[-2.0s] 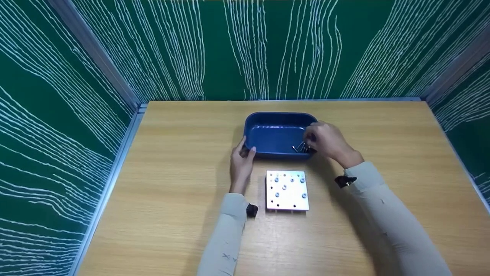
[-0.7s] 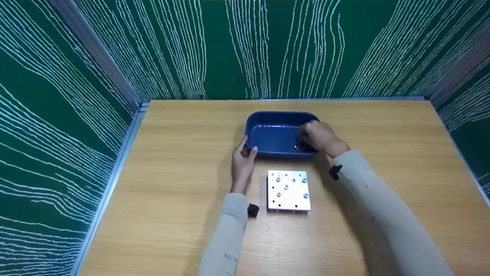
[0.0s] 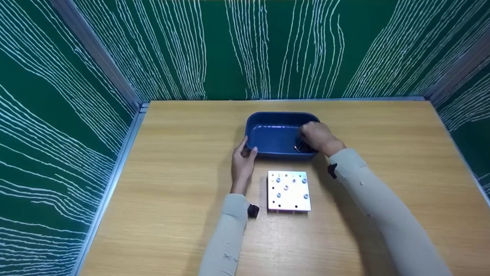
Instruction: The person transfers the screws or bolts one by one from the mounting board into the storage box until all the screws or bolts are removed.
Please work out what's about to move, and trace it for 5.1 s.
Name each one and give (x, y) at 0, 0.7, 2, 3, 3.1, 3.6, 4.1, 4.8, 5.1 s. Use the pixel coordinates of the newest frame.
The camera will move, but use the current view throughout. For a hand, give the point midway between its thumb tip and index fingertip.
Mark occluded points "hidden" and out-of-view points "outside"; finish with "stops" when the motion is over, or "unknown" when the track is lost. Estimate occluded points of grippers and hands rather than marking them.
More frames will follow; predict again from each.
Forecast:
right hand: (311, 134) (311, 136) (304, 138) (303, 167) (302, 169) (301, 177) stops

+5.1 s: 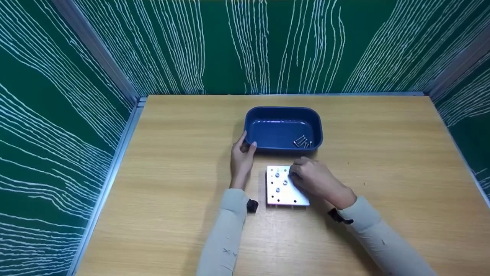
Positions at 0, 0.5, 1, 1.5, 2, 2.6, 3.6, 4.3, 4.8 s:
small silver screw: hidden hidden hidden (293, 173) (295, 169) (299, 153) (304, 138) (304, 137) (301, 135)
right hand: (301, 173) (301, 173) (299, 173) (300, 172) (304, 167) (308, 152) (313, 135) (313, 134) (309, 132)

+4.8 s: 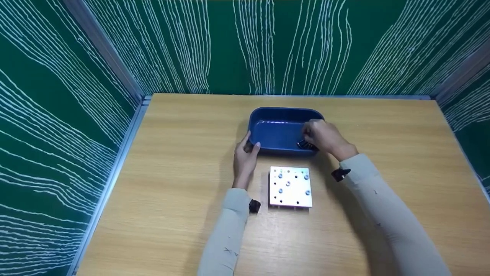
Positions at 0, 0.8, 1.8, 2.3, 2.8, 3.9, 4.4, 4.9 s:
right hand: (313, 134) (311, 130) (312, 131) (313, 134) (312, 135) (309, 133) (308, 138) (310, 145)

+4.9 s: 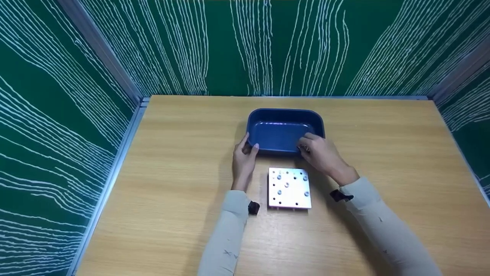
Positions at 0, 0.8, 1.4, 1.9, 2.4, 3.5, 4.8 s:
right hand: (308, 147) (305, 164) (302, 174) (297, 181) (295, 183) (296, 180) (300, 178)

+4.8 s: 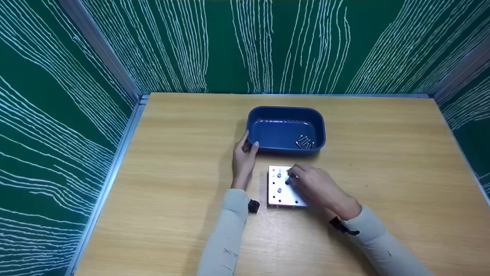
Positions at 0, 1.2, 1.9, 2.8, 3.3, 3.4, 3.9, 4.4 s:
large silver bolt: (289, 179) (295, 168) (297, 158) (300, 144) (300, 140) (300, 139) (300, 137) (298, 134)
right hand: (300, 176) (306, 166) (306, 157) (307, 143) (307, 137) (308, 137) (306, 134) (305, 131)

